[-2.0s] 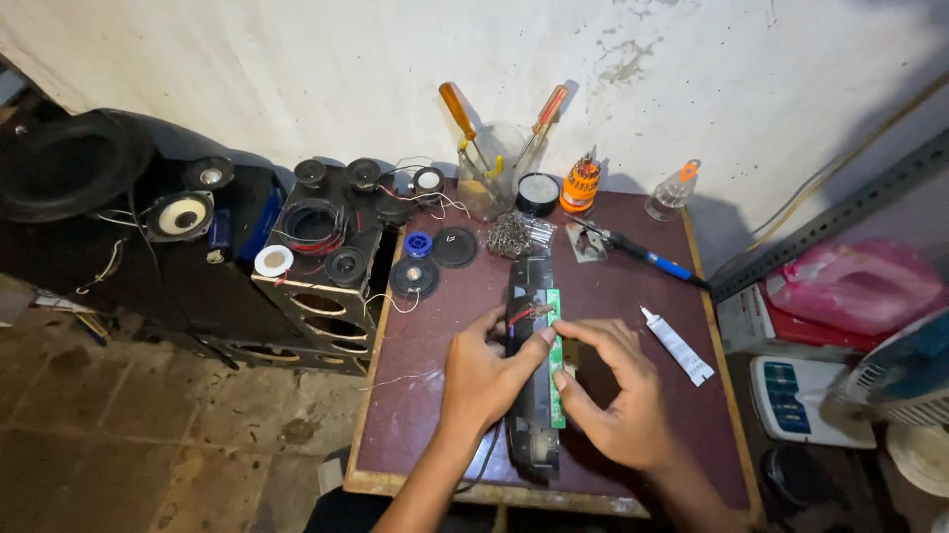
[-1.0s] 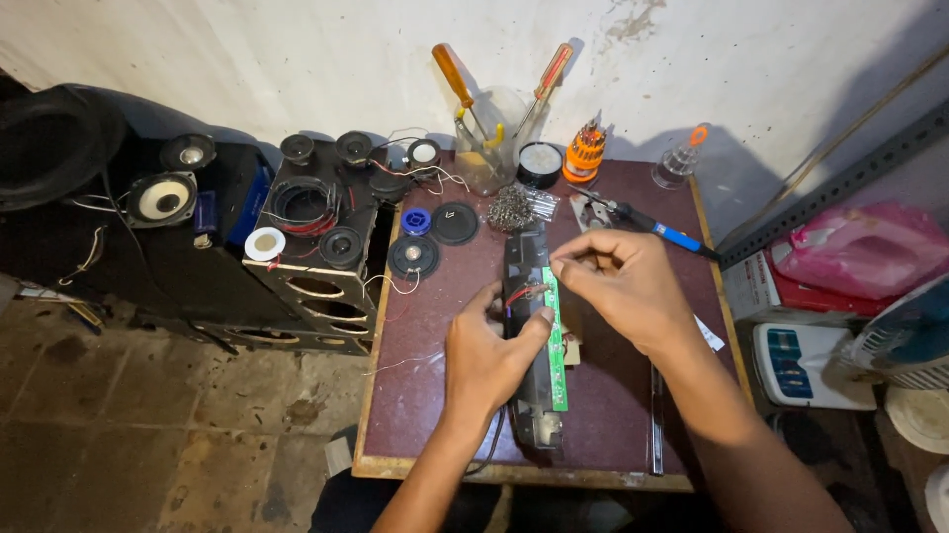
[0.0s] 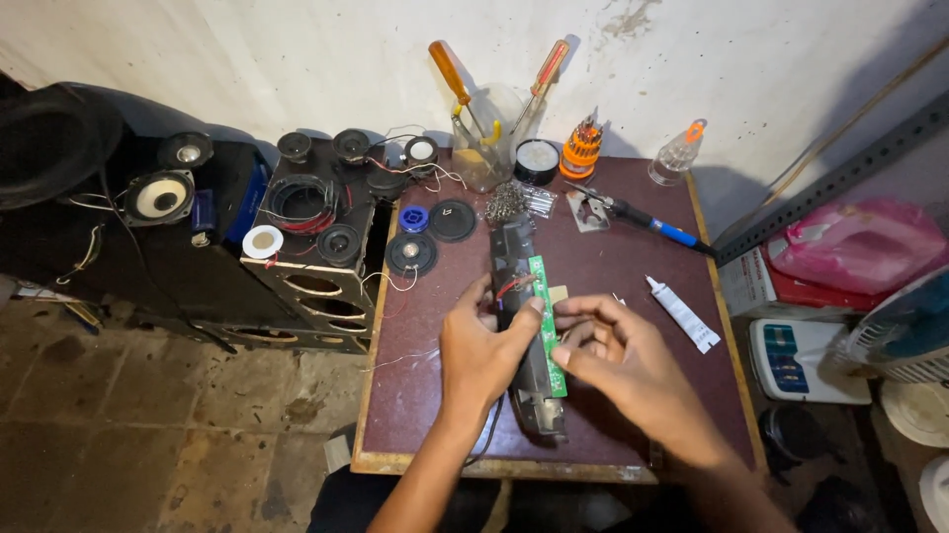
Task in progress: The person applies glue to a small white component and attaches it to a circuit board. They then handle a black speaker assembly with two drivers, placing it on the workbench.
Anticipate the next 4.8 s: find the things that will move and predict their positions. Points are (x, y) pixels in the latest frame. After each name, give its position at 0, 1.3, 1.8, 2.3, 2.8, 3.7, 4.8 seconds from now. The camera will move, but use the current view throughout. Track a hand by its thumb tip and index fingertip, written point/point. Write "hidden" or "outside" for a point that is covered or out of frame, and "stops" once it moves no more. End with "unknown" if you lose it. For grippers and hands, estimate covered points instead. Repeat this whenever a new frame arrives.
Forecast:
black speaker assembly with green circuit board: (528, 330) (535, 311) (538, 301) (536, 299) (527, 294) (517, 292) (518, 296)
left hand: (536, 305)/(520, 282) (558, 287)/(520, 257) (553, 275)/(528, 256) (552, 286)/(513, 233) (538, 292)/(498, 229) (536, 294)/(492, 229) (523, 276)/(486, 237)
right hand: (555, 354)/(556, 314) (567, 340)/(556, 333) (563, 322)/(561, 318) (567, 338)/(560, 334) (552, 340)/(548, 339) (551, 336)/(545, 336) (564, 326)/(561, 312)

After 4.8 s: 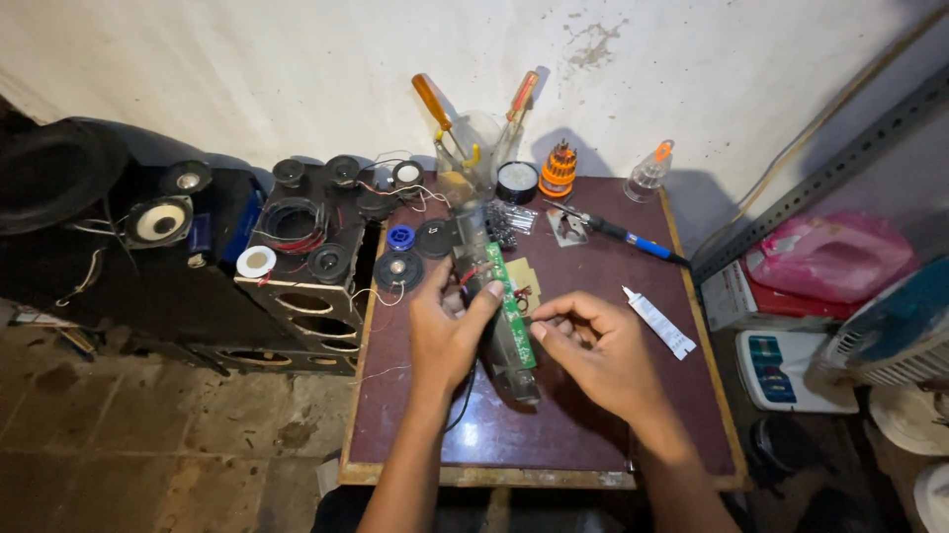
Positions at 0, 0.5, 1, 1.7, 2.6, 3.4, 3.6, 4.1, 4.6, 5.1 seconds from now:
black speaker assembly with green circuit board: (495, 303) (490, 306) (488, 315) (478, 336) (475, 344) (507, 310) (507, 310) (496, 316) stops
white glue tube: (660, 324) (647, 308) (653, 322) (653, 322) (653, 322) (653, 322) (653, 322) (653, 322) (655, 306) (618, 327)
small round speaker driver with silver magnet: hidden hidden (454, 364) (454, 364) (454, 364) (456, 361) (460, 335) (464, 321) stops
left hand: (498, 284)/(465, 249) (493, 283)/(470, 253) (499, 287)/(466, 264) (485, 294)/(431, 273) (473, 283)/(421, 271) (447, 389)/(455, 341) (459, 364)/(455, 325) (462, 342)/(453, 302) (441, 293)/(435, 260) (610, 388)/(585, 299)
right hand: (538, 331)/(535, 317) (635, 304)/(638, 285) (544, 376)/(544, 341) (523, 400)/(528, 404) (516, 403)/(522, 399) (556, 366)/(552, 379) (553, 366)/(549, 377) (531, 378)/(528, 374) (642, 312)/(653, 297) (606, 355)/(607, 330)

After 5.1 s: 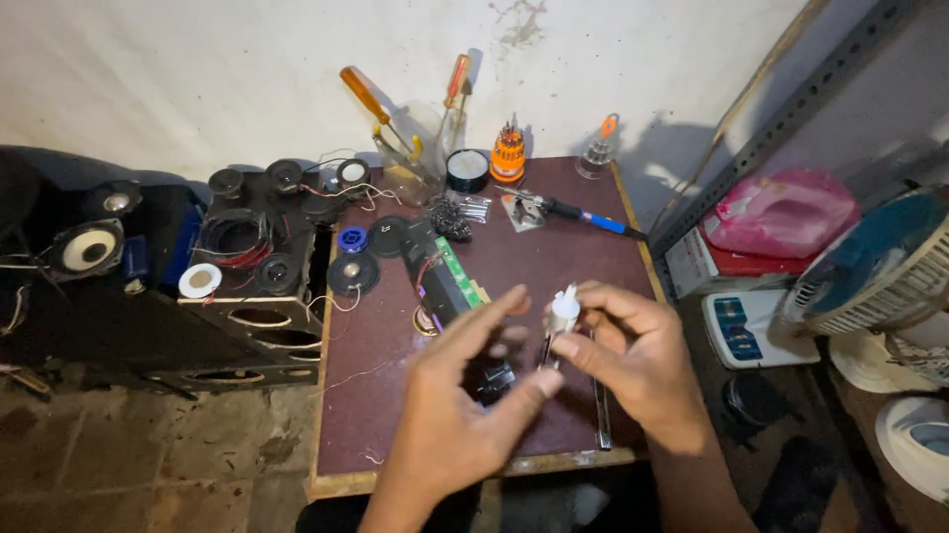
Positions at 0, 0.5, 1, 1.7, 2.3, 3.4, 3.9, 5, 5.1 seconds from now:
white glue tube: (562, 314) (504, 342) (479, 349) (454, 350) (453, 358) (441, 346) stops
small white glue cap: (561, 299) (561, 299) (561, 299) (561, 299) (561, 299) (539, 286) (526, 300) stops
left hand: (555, 378)/(525, 289) (520, 359)/(535, 304) (492, 369)/(510, 314) (468, 369)/(488, 318) (466, 377)/(494, 322) (471, 341)/(486, 302) (475, 343)/(491, 307) stops
right hand: (557, 342)/(557, 316) (518, 339)/(535, 325) (533, 314)/(533, 303) (571, 313)/(565, 335) (561, 318)/(558, 320) (541, 288)/(530, 279) (521, 304)/(519, 293) stops

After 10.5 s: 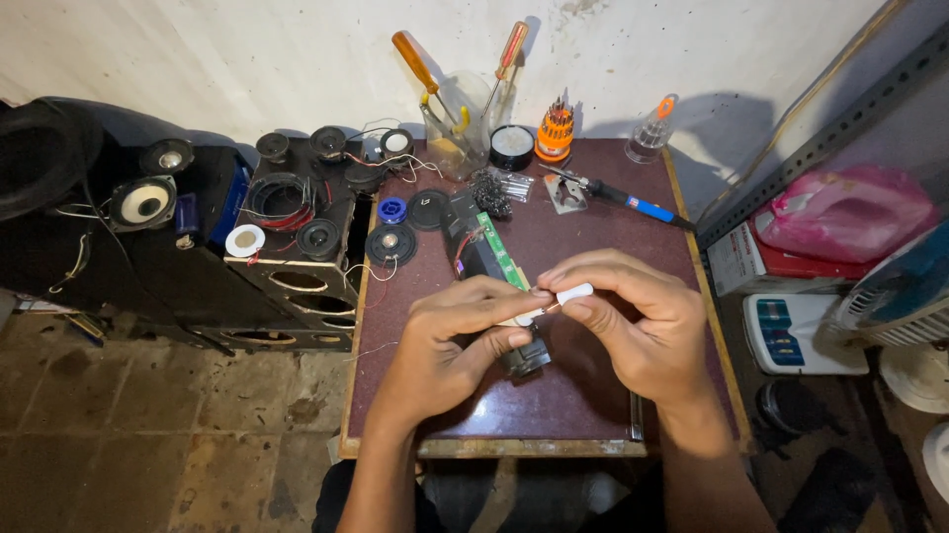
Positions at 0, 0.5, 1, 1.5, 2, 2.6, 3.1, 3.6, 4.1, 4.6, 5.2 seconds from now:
white glue tube: (507, 323) (509, 323) (504, 319) (499, 328) (506, 333) (504, 327) (502, 322) (505, 322) (508, 325) (502, 320) (477, 336)
small white glue cap: (575, 293) (574, 294) (572, 300) (567, 305) (573, 312) (563, 310) (555, 306) (544, 306) (548, 304) (584, 288) (567, 301)
right hand: (564, 296)/(551, 287) (565, 297)/(552, 288) (552, 303)/(544, 293) (555, 314)/(543, 305) (558, 322)/(545, 311) (564, 323)/(547, 288) (560, 304)/(552, 299) (549, 302)/(542, 299) (546, 301)/(542, 299) (588, 285)/(577, 282) (570, 302)/(562, 295)

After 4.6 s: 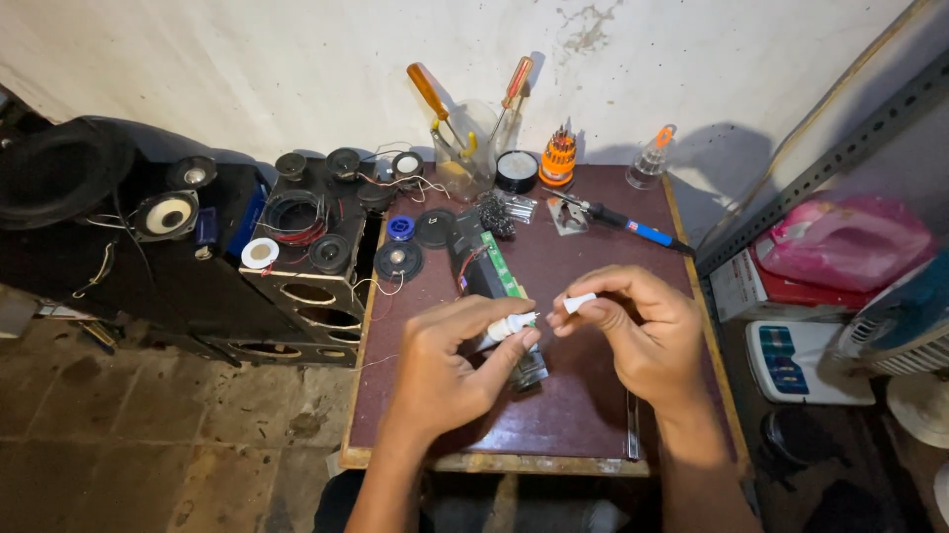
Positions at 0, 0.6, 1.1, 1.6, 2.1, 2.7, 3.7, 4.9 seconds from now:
white glue tube: (501, 330) (477, 344) (471, 347) (493, 348) (493, 342) (492, 342) (497, 338) (502, 348)
small white glue cap: (580, 302) (563, 314) (583, 297) (565, 335) (557, 325) (554, 324) (543, 320) (527, 335)
left hand: (534, 335)/(533, 312) (543, 335)/(533, 319) (529, 325)/(525, 327) (526, 327)/(538, 330) (523, 330)/(529, 323) (521, 332)/(527, 326) (509, 337)/(521, 319) (504, 353)/(515, 333)
right hand: (584, 299)/(574, 297) (567, 315)/(560, 309) (577, 306)/(567, 293) (554, 342)/(547, 326) (548, 332)/(542, 318) (548, 332)/(542, 317) (536, 324)/(530, 316) (529, 323)/(554, 354)

